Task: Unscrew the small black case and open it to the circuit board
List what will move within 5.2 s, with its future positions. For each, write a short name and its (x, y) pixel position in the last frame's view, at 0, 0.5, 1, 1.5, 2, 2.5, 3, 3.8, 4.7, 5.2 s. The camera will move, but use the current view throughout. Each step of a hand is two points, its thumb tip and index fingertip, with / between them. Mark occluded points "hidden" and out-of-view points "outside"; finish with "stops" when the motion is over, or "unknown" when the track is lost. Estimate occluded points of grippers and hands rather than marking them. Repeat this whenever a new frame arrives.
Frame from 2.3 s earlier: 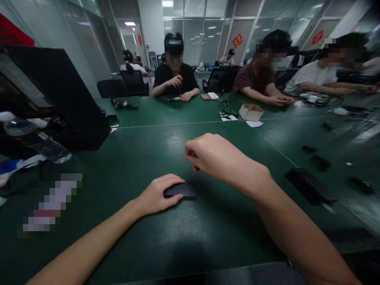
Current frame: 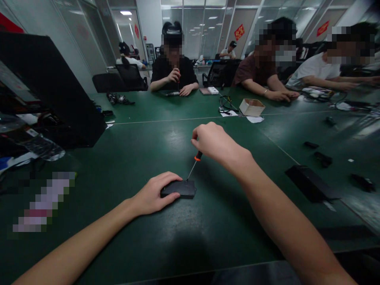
orange and black screwdriver: (198, 158) (191, 164) (191, 170) (183, 170) (180, 173) (179, 174) (176, 179) (174, 158) (219, 178) (218, 172)
left hand: (178, 195)/(183, 182) (179, 197)/(182, 181) (178, 198)/(182, 182) (179, 199)/(182, 183) (178, 198)/(181, 183) (177, 197)/(180, 185) (177, 191)/(182, 192) (177, 188)/(182, 192) (194, 197)/(191, 182) (194, 196)/(190, 182)
right hand: (195, 140)/(195, 142) (181, 164)/(188, 157) (194, 173)/(183, 170) (178, 175)/(178, 177) (175, 176)/(177, 180) (171, 180)/(175, 182) (161, 190)/(171, 173) (171, 173)/(173, 173) (225, 164)/(228, 176) (225, 155)/(228, 166)

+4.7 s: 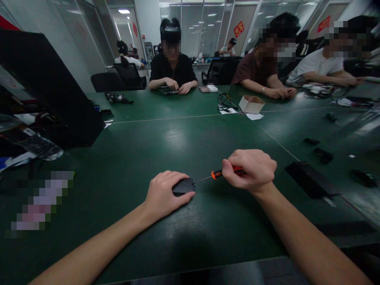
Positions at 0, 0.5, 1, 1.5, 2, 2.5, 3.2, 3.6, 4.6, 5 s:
orange and black screwdriver: (216, 174) (215, 169) (215, 171) (206, 164) (213, 168) (206, 169) (212, 169) (211, 169) (198, 172) (194, 171)
black case lid: (181, 186) (181, 185) (181, 186) (182, 186) (182, 187) (183, 187) (183, 186) (181, 186) (175, 183) (173, 182)
black case base with green circuit board: (182, 192) (182, 192) (182, 192) (183, 193) (182, 194) (182, 195) (181, 194) (181, 194) (175, 194) (174, 193)
left hand: (192, 194)/(189, 179) (192, 193)/(188, 179) (192, 195)/(188, 179) (192, 194)/(187, 180) (192, 193)/(188, 181) (192, 192)/(187, 180) (193, 194)/(187, 181) (194, 194)/(186, 182) (177, 192)/(177, 178) (175, 192)/(175, 176)
right hand: (222, 160)/(225, 172) (222, 151)/(226, 162) (219, 161)/(222, 162) (206, 146)/(209, 156) (212, 164)/(222, 158) (202, 159)/(210, 163) (210, 160)/(224, 162) (205, 160)/(217, 165) (196, 175)/(204, 172) (195, 174)/(201, 172)

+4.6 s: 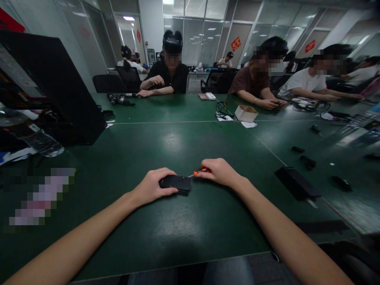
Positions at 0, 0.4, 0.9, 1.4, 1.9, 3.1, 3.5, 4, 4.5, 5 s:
orange and black screwdriver: (197, 173) (193, 172) (190, 172) (188, 172) (185, 173) (187, 171) (186, 168) (181, 170) (180, 172) (179, 174)
black case lid: (175, 182) (174, 182) (174, 181) (173, 180) (174, 180) (172, 178) (159, 162) (161, 162) stops
black case base with green circuit board: (177, 191) (176, 189) (176, 188) (174, 187) (172, 187) (171, 183) (171, 183) (171, 183) (186, 168) (258, 151)
left hand: (177, 190)/(177, 178) (175, 190)/(176, 176) (175, 190)/(175, 176) (175, 189)/(175, 175) (175, 190)/(175, 175) (174, 183)/(173, 172) (156, 155)/(154, 173) (159, 156)/(161, 167) (159, 155)/(160, 163) (161, 162)/(160, 161)
right hand: (195, 176)/(203, 173) (194, 175)/(200, 174) (192, 176)/(194, 175) (191, 170)/(193, 174) (189, 171)/(189, 176) (191, 168)/(191, 175) (190, 170)/(191, 170) (185, 176)/(183, 175) (188, 175)/(188, 163) (257, 153)/(266, 155)

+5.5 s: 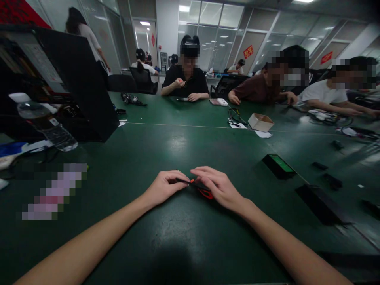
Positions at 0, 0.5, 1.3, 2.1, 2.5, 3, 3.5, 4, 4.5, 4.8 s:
orange and black screwdriver: (195, 184) (193, 196) (183, 198) (183, 198) (183, 198) (183, 198) (185, 195) (189, 196) (191, 190) (188, 185)
black case lid: (183, 182) (191, 189) (280, 159) (279, 161) (279, 161) (276, 159) (274, 159) (278, 158) (282, 163) (282, 163)
small black case: (323, 205) (323, 205) (323, 205) (323, 205) (323, 205) (323, 205) (323, 205) (323, 205) (294, 199) (202, 193)
left hand: (188, 184)/(191, 184) (190, 191)/(195, 190) (187, 185)/(191, 187) (187, 185)/(190, 188) (187, 186)/(191, 188) (187, 187)/(190, 189) (181, 186)/(190, 189) (183, 198)/(194, 196) (190, 194)/(195, 190) (188, 189)/(195, 182)
right hand: (202, 178)/(189, 173) (197, 199)/(189, 193) (275, 160)/(279, 159) (278, 160)/(280, 161) (279, 162)/(278, 160) (274, 159)/(276, 154) (270, 162)/(273, 154) (273, 161)/(277, 153) (284, 197)/(289, 195) (208, 193)/(207, 171)

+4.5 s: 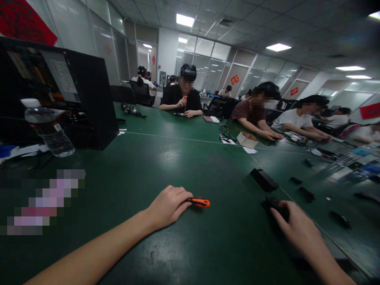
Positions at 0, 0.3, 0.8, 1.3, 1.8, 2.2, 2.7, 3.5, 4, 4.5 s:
orange and black screwdriver: (190, 200) (189, 195) (201, 182) (214, 189) (210, 204) (210, 207) (209, 210) (209, 211) (210, 211) (216, 184)
small black case: (279, 209) (209, 198) (181, 185) (185, 188) (186, 194) (187, 194) (190, 193) (190, 183) (190, 186) (191, 226)
left hand: (190, 204)/(194, 200) (189, 199)/(195, 192) (183, 192)/(185, 183) (187, 194)/(187, 185) (187, 193)/(188, 184) (188, 196)/(188, 186) (189, 197)/(189, 187) (188, 200)/(190, 188) (188, 200)/(191, 189) (192, 206)/(192, 195)
right hand: (271, 208)/(275, 207) (206, 202)/(206, 182) (206, 167)/(205, 172) (208, 165)/(202, 171) (190, 188)/(190, 187) (189, 193)/(189, 188) (189, 192)/(188, 190) (190, 194)/(187, 193) (192, 190)/(188, 190) (209, 160)/(210, 162)

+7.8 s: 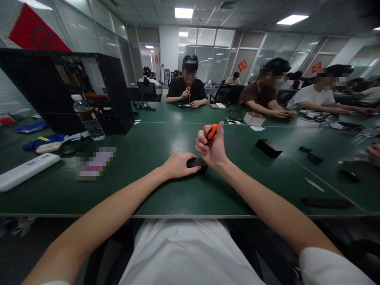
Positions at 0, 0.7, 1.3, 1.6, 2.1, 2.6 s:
orange and black screwdriver: (207, 142) (207, 145) (206, 145) (205, 144) (200, 149) (200, 146)
right hand: (223, 119)/(208, 135) (219, 121)/(209, 136) (217, 122)/(206, 136) (217, 122)/(206, 137) (210, 132)/(198, 146) (209, 127)/(198, 143)

